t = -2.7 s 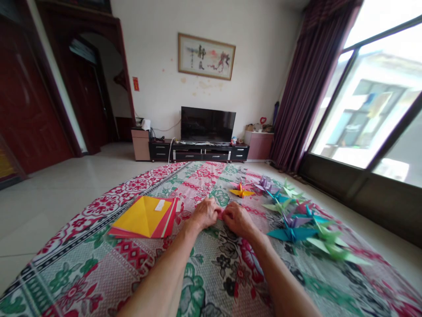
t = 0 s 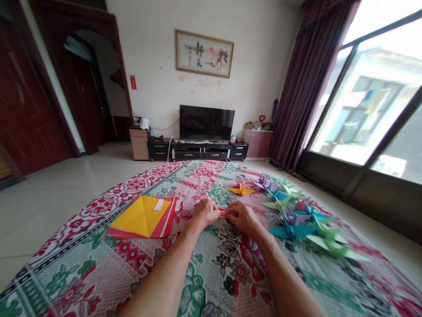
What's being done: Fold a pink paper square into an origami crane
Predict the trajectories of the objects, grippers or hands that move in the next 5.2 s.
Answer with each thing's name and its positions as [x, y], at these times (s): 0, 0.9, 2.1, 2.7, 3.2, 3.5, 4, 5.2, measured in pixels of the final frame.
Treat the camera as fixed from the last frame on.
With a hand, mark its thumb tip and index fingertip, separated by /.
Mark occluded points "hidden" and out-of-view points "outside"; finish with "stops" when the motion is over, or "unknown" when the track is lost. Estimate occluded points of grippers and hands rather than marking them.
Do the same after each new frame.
right hand: [229, 214]/[225, 216] [233, 213]/[228, 216] [238, 214]/[230, 212] [237, 216]/[227, 215] [229, 212]/[227, 218] [224, 211]/[227, 217] stops

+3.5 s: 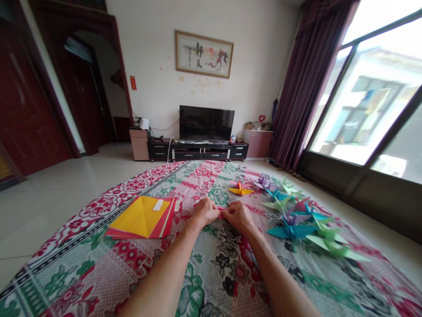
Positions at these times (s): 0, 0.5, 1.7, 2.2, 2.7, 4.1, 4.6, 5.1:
left hand: [217, 211]/[215, 214] [209, 210]/[208, 216] [212, 208]/[209, 214] [214, 208]/[212, 213] [215, 212]/[213, 213] [216, 211]/[214, 210] stops
right hand: [223, 211]/[226, 217] [224, 211]/[227, 217] [225, 211]/[227, 217] [225, 212]/[228, 218] [225, 211]/[228, 218] [225, 212]/[227, 216] [224, 205]/[222, 208] [226, 210]/[224, 210]

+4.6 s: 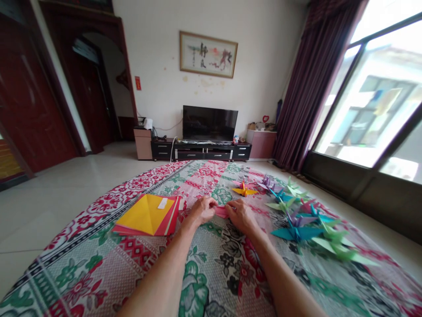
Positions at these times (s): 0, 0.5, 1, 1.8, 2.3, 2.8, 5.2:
left hand: [212, 209]/[218, 206] [213, 210]/[220, 207] [219, 202]/[224, 203] [222, 215]/[225, 217] [221, 213]/[222, 217] [219, 207]/[218, 216] [221, 210]/[215, 217]
right hand: [228, 205]/[226, 208] [230, 210]/[228, 210] [231, 204]/[227, 205] [234, 219]/[226, 216] [229, 216]/[226, 215] [231, 212]/[227, 216] [230, 210]/[231, 219]

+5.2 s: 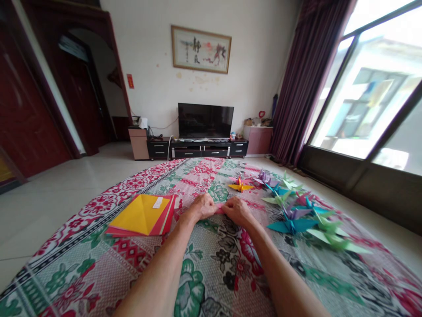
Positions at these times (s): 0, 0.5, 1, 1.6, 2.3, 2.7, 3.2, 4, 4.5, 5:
left hand: [217, 207]/[212, 213] [215, 208]/[214, 213] [216, 207]/[219, 209] [215, 209]/[221, 210] [217, 209]/[222, 211] [217, 209]/[223, 212] [216, 208]/[223, 210] [215, 209]/[221, 210] stops
right hand: [226, 206]/[228, 215] [226, 207]/[229, 215] [235, 209]/[228, 214] [239, 212]/[227, 214] [236, 212]/[226, 214] [236, 211]/[227, 214] [227, 209]/[227, 211] [228, 210]/[229, 214] [220, 209]/[224, 209] [229, 210]/[226, 207]

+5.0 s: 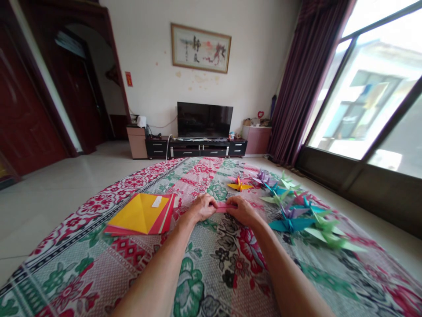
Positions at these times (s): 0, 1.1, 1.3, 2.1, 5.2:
pink origami paper: [222, 207] [221, 194] [220, 198] [222, 207] [219, 207]
left hand: [214, 208]/[217, 209] [217, 194]/[219, 198] [218, 196]/[218, 201] [213, 198]/[218, 198] unknown
right hand: [228, 209]/[225, 206] [218, 198]/[219, 195] [220, 196]/[216, 195] [232, 205]/[229, 206] [225, 208]/[229, 215]

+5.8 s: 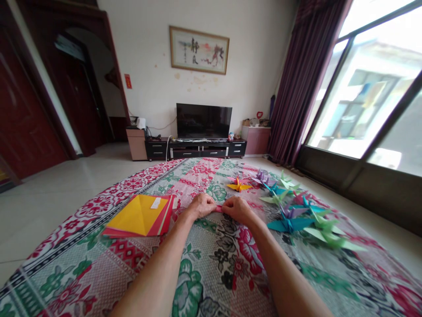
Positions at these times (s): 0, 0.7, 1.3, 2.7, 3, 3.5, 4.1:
right hand: [224, 208]/[228, 215] [224, 208]/[228, 215] [229, 209]/[233, 217] [228, 209]/[234, 215] [229, 209]/[234, 215] [230, 209]/[236, 214] [231, 205]/[238, 213]

